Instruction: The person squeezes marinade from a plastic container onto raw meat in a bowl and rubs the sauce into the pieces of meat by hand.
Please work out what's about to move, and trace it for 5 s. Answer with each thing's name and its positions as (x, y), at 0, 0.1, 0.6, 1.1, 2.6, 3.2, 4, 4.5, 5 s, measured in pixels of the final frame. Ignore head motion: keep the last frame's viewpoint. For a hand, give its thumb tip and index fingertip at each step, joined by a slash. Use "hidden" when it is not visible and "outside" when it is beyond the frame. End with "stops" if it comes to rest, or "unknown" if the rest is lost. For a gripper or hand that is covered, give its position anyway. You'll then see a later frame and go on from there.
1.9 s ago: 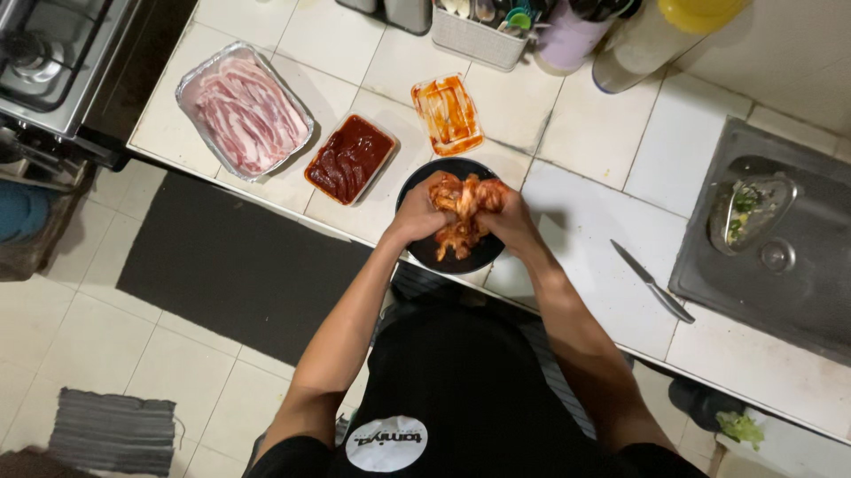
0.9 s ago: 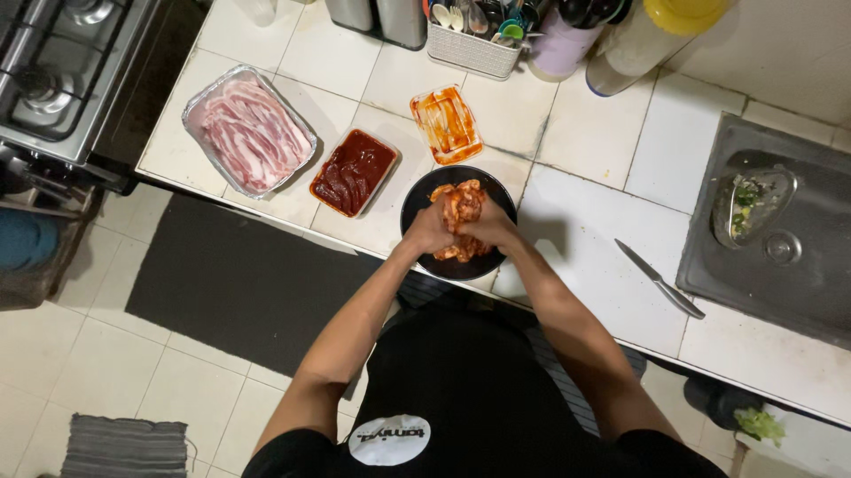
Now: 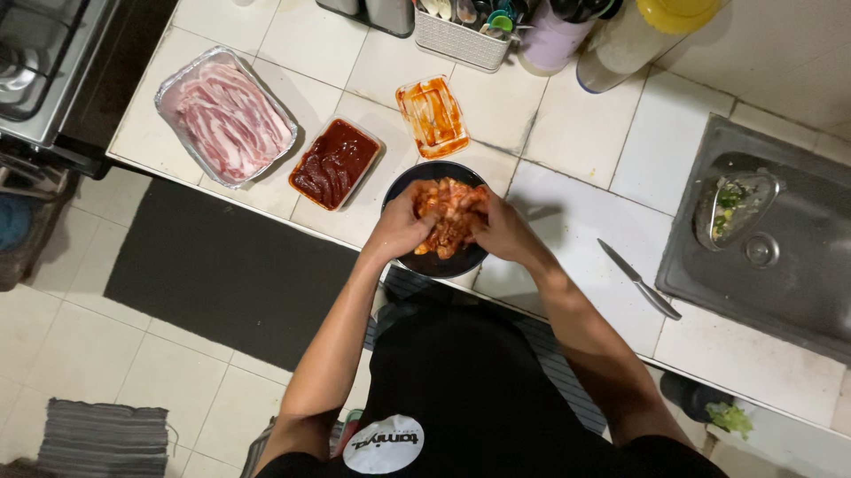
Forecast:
left hand: (439, 209)/(436, 186) (435, 204)/(431, 185) (439, 191)/(448, 198) (424, 177)/(435, 183) (429, 210)/(442, 168) (439, 229)/(433, 183) (426, 213)/(430, 189) (439, 204)/(431, 192) (421, 176)/(435, 178)
right hand: (470, 217)/(467, 184) (470, 221)/(465, 197) (453, 198)/(449, 194) (476, 196)/(472, 177) (472, 221)/(479, 193) (457, 230)/(461, 187) (465, 210)/(465, 181) (452, 209)/(450, 194) (454, 205)/(442, 200)

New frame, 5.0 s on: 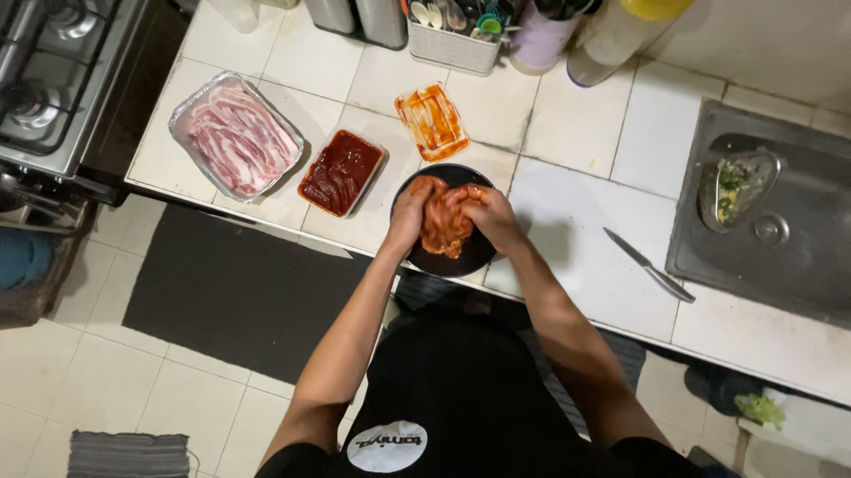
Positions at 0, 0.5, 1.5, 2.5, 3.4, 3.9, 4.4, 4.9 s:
sauce-coated raw meat strips: (445, 219) (447, 234) (453, 225) (470, 212) (469, 213) (462, 207) stops
left hand: (428, 183)/(441, 184) (445, 211)/(426, 199) (450, 230)/(430, 199) (444, 219)/(454, 195) (451, 214)/(444, 185) (446, 220)/(452, 176) (449, 215)/(451, 177) (443, 208)/(457, 171)
right hand: (462, 209)/(450, 204) (457, 211)/(454, 204) (470, 217)/(480, 202) (494, 214)/(485, 197) (476, 199)/(478, 194) (485, 210)/(488, 188) (481, 210)/(477, 184) (485, 210)/(481, 175)

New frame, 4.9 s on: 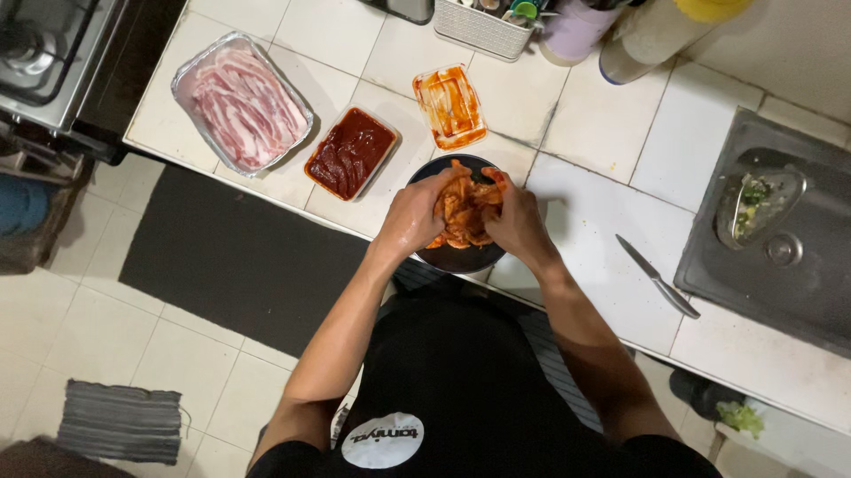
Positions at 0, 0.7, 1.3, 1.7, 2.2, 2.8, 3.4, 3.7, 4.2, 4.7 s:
left hand: (444, 208)/(462, 170) (444, 198)/(450, 187) (440, 184)/(448, 182) (432, 183)/(434, 183) (457, 206)/(453, 181) (445, 199)/(448, 187) (426, 200)/(433, 178) (434, 209)/(419, 182) (450, 203)/(445, 188) (454, 200)/(453, 184)
right hand: (489, 210)/(487, 172) (481, 207)/(484, 187) (460, 188)/(455, 177) (482, 186)/(477, 183) (460, 215)/(454, 194) (463, 210)/(461, 193) (487, 202)/(475, 188) (480, 201)/(489, 189) (455, 214)/(456, 193) (454, 234)/(453, 210)

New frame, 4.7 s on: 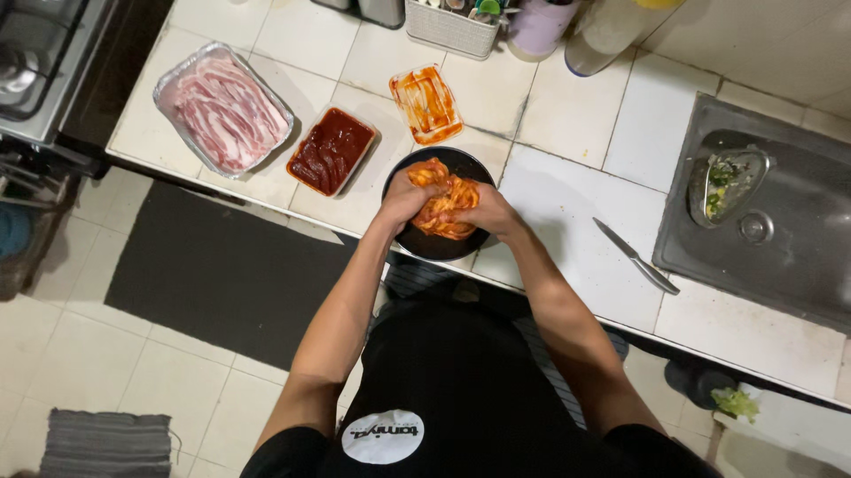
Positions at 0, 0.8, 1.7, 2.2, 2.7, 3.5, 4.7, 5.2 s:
sauce-coated raw meat strips: (441, 199) (461, 208) (453, 199) (454, 202) (450, 195) (445, 200) (438, 213) (443, 197)
left hand: (444, 186)/(443, 171) (453, 206)/(449, 163) (452, 187)/(452, 167) (440, 194)/(446, 181) (426, 191)/(431, 176) (421, 174)/(404, 169) (429, 178)/(419, 179) (446, 170)/(444, 162)
right hand: (446, 218)/(444, 196) (464, 186)/(473, 180) (453, 173)/(453, 161) (476, 152)/(477, 149) (473, 166)/(480, 158) (462, 174)/(473, 170) (448, 191)/(461, 189) (445, 185)/(444, 178)

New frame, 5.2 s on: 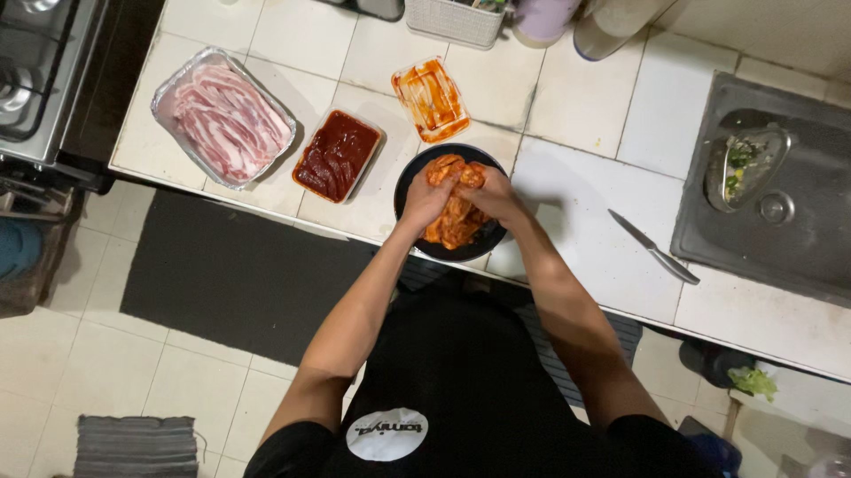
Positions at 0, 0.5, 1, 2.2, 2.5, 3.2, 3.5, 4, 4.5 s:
left hand: (457, 173)/(454, 164) (435, 168)/(440, 171) (441, 213)/(439, 185) (431, 215)/(414, 183) (449, 201)/(447, 186) (448, 200)/(452, 173) (445, 207)/(460, 168) (434, 219)/(417, 175) (437, 208)/(432, 180)
right hand: (455, 188)/(454, 180) (478, 197)/(466, 178) (459, 196)/(465, 174) (483, 201)/(486, 199) (462, 191)/(459, 188) (465, 203)/(461, 191) (473, 200)/(469, 172) (474, 209)/(474, 187) (456, 210)/(448, 192)

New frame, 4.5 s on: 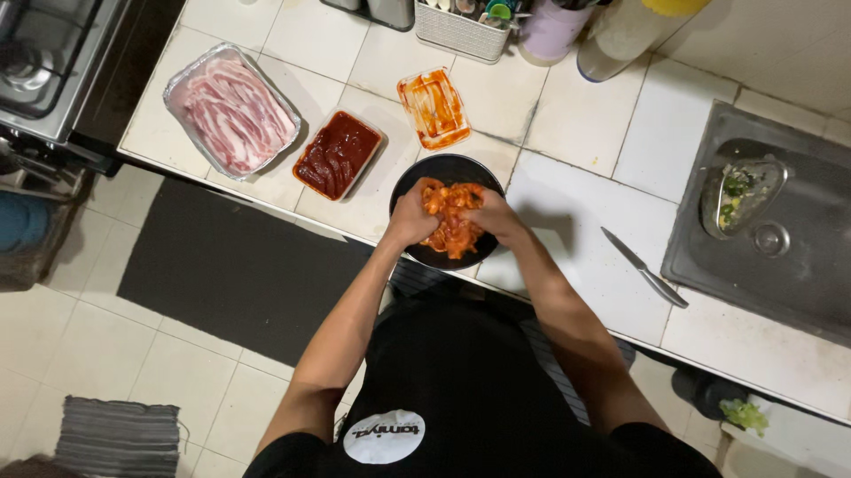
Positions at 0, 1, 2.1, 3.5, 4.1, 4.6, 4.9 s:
left hand: (439, 212)/(436, 184) (436, 196)/(438, 185) (450, 194)/(443, 187) (450, 202)/(449, 179) (433, 196)/(443, 169) (450, 201)/(449, 186) (437, 185)/(445, 180)
right hand: (458, 215)/(451, 197) (476, 192)/(474, 181) (459, 201)/(465, 190) (475, 188)/(477, 180) (474, 204)/(489, 193) (462, 195)/(459, 195) (472, 190)/(466, 176)

